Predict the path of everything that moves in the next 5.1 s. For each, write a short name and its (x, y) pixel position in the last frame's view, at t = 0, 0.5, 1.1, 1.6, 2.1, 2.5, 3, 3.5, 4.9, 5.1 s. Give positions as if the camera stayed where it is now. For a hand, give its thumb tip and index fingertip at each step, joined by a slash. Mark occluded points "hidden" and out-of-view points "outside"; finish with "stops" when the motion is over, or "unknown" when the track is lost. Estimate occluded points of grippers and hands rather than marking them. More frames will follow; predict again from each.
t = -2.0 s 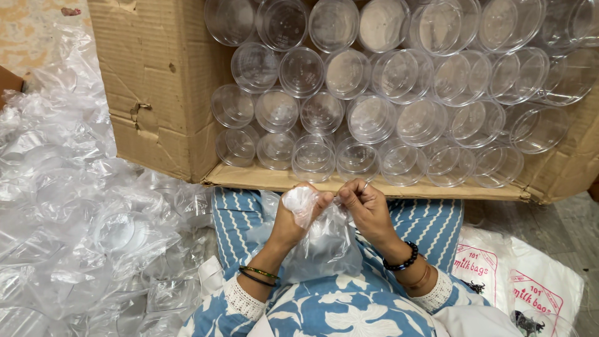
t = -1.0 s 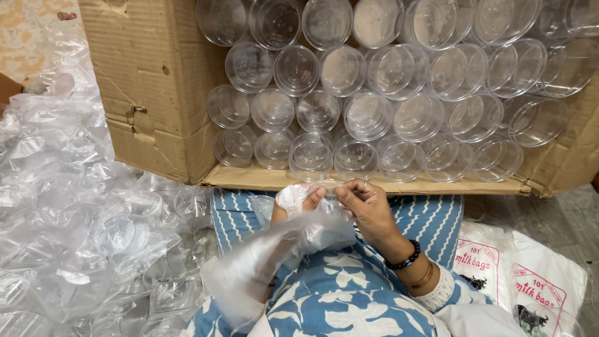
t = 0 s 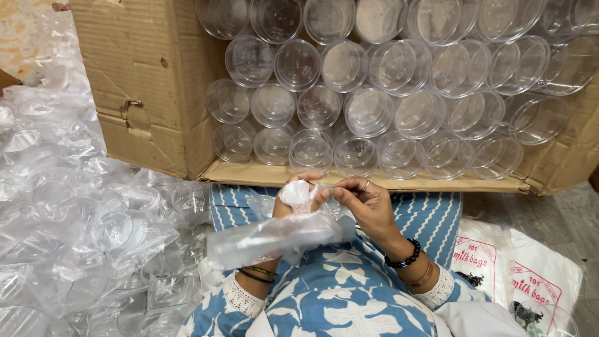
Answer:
bunch of clear plastic bags: (298, 221) (300, 224) (274, 226) (294, 226) (276, 258) (144, 264) (183, 211) (287, 167) (340, 178) (320, 173)
clear round plastic container: (311, 154) (311, 154) (309, 165) (308, 172) (259, 232) (135, 228) hidden hidden hidden hidden
left hand: (319, 193)/(316, 177) (315, 200)/(318, 183) (271, 179)/(273, 181) (283, 167)/(289, 159) (241, 208)/(249, 205) (48, 226)/(63, 221) (139, 195)/(162, 172) (274, 153)/(276, 129) (204, 109)/(239, 108) (307, 172)/(308, 151)
right hand: (341, 193)/(338, 188) (351, 179)/(347, 185) (345, 178)/(343, 163) (336, 157)/(336, 164) (285, 185)/(277, 192) (173, 175)/(174, 181) (221, 236)/(182, 156) (301, 190)/(293, 181) (363, 198)/(344, 203) (347, 189)/(328, 200)

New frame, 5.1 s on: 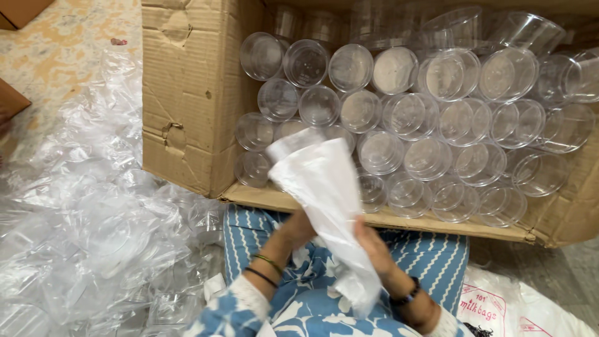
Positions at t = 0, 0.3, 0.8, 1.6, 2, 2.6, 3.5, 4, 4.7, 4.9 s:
bunch of clear plastic bags: (329, 206) (322, 207) (335, 201) (315, 211) (329, 225) (329, 208) (318, 231) (323, 241) (324, 233) (323, 233)
clear round plastic container: (366, 191) (366, 191) (366, 191) (366, 191) (366, 191) (366, 191) (366, 191) (366, 191) (357, 197) (341, 208)
left hand: (317, 204)/(320, 184) (314, 174)/(318, 183) (308, 191)/(324, 180) (343, 216)/(348, 212) (261, 148)/(280, 151) (321, 172)/(321, 164) (332, 224)/(325, 219) (333, 225)/(334, 219) (332, 181)/(332, 183) (337, 189)/(337, 192)
right hand: (355, 223)/(335, 233) (342, 229)/(329, 238) (361, 226)/(346, 234) (344, 230)/(334, 232) (359, 236)/(345, 242) (347, 225)/(346, 215) (355, 222)/(353, 218) (359, 226)/(358, 226) (383, 202)/(385, 191) (381, 198)/(380, 198)

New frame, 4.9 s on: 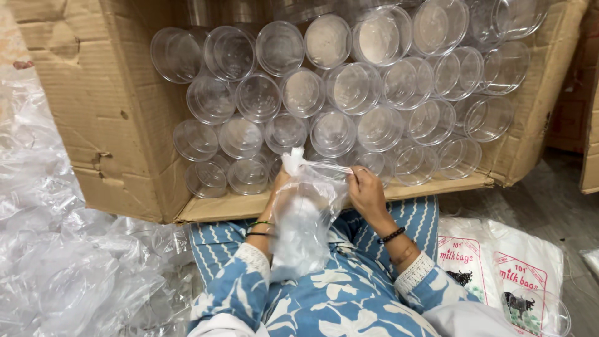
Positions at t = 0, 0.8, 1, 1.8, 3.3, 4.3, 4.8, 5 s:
bunch of clear plastic bags: (301, 220) (226, 267) (77, 293) (299, 203) (313, 237) (300, 257) (309, 206) (307, 211)
clear round plastic container: (314, 192) (245, 263) hidden hidden hidden hidden hidden hidden
left hand: (306, 173)/(308, 175) (152, 244)/(168, 234) (26, 257)/(35, 252) (290, 178)/(289, 175) (315, 210)/(320, 209) (278, 228)/(286, 229) (307, 140)/(305, 135) (307, 146)/(305, 141)
right hand: (349, 173)/(349, 173) (310, 185)/(313, 181) (376, 109)/(404, 79) (332, 162)/(323, 164) (345, 198)/(342, 199) (362, 190)/(360, 193) (346, 128)/(349, 122) (344, 132)/(348, 137)

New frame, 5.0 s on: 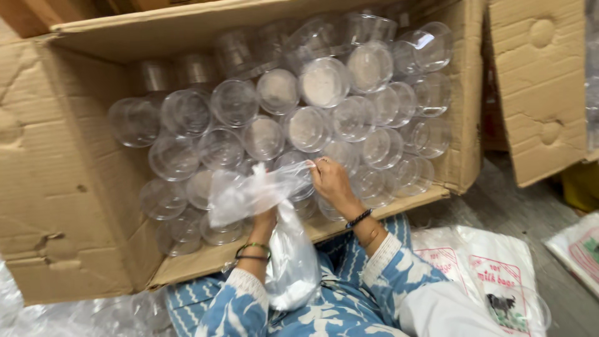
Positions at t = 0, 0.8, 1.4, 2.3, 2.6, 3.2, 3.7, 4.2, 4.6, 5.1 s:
bunch of clear plastic bags: (288, 248) outside (225, 282) (267, 290) (276, 296) (305, 267) (294, 271) (253, 312) outside (245, 272)
clear round plastic container: (294, 176) (216, 330) hidden hidden hidden hidden hidden hidden hidden hidden
clear round plastic container: (338, 165) (338, 165) (338, 165) (338, 165) (338, 165) (338, 165) (338, 165) (281, 302) hidden hidden
left hand: (279, 183)/(276, 179) (137, 309)/(136, 294) (235, 261)/(231, 241) (289, 262)/(288, 251) (255, 273)/(264, 273) (302, 211)/(301, 206) (285, 206)/(291, 201) (255, 263)/(264, 255) outside (246, 236)/(252, 218)
right hand: (311, 166)/(316, 169) (278, 260)/(278, 258) (269, 267)/(263, 240) (311, 233)/(309, 244) (338, 227)/(337, 228) (352, 198)/(353, 206) (340, 199)/(338, 204) (299, 238)/(297, 238) (323, 215)/(331, 174) (293, 239)/(290, 201)

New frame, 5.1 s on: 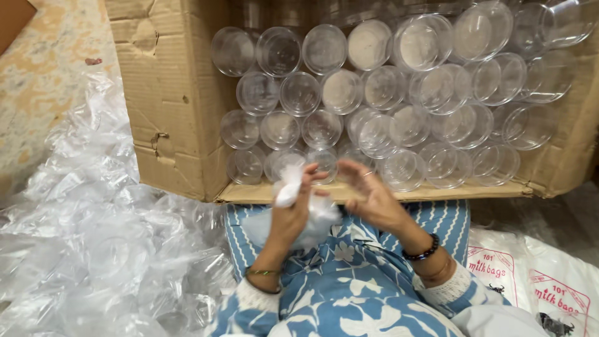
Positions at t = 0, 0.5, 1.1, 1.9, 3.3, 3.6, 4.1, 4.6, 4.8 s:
bunch of clear plastic bags: (295, 213) (307, 216) (326, 234) (316, 217) (152, 254) (256, 198) (258, 221) (277, 246) (271, 246)
clear round plastic container: hidden hidden hidden hidden (292, 170) (294, 175) (297, 184) (323, 201) (315, 205)
left hand: (303, 182)/(310, 169) (330, 188)/(328, 187) (323, 204)/(332, 202) (318, 190)/(327, 187) (159, 241)/(143, 243) (284, 176)/(276, 175) (283, 180)/(279, 184) (336, 238)/(322, 192) (334, 240)/(323, 208)
right hand: (344, 198)/(348, 163) (346, 189)/(342, 186) (376, 189)/(372, 193) (374, 172)/(372, 179) (373, 74)/(376, 71) (352, 167)/(351, 144) (329, 190)/(341, 146) (327, 218)/(337, 173) (326, 219)/(335, 174)

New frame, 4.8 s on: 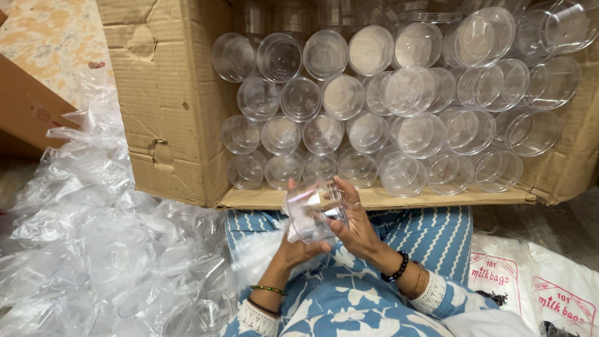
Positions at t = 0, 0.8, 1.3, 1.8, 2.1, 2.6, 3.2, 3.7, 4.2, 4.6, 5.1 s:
bunch of clear plastic bags: (271, 251) (281, 258) (283, 262) (283, 267) (286, 268) (269, 256) (277, 268) (216, 270) (221, 278) stops
clear round plastic container: (316, 211) (329, 219) (330, 223) (330, 228) (330, 219) (329, 220) (322, 230) (283, 237) (281, 241) (282, 240) (284, 237)
left hand: (336, 245)/(324, 213) (330, 243)/(317, 190) (332, 242)/(320, 197) (336, 247)/(323, 202) (321, 226)/(330, 210) (340, 254)/(315, 194) (316, 242)/(312, 205) (290, 269)/(263, 217) (292, 271)/(276, 226) (302, 271)/(275, 227) (303, 270)/(274, 224)
right hand: (327, 224)/(336, 179) (344, 256)/(344, 190) (346, 264)/(347, 197) (345, 267)/(345, 196) (330, 252)/(339, 188) (340, 238)/(343, 186) (334, 265)/(321, 202) (293, 262)/(281, 214) (293, 268)/(279, 223) (289, 267)/(279, 223) (293, 258)/(281, 220)

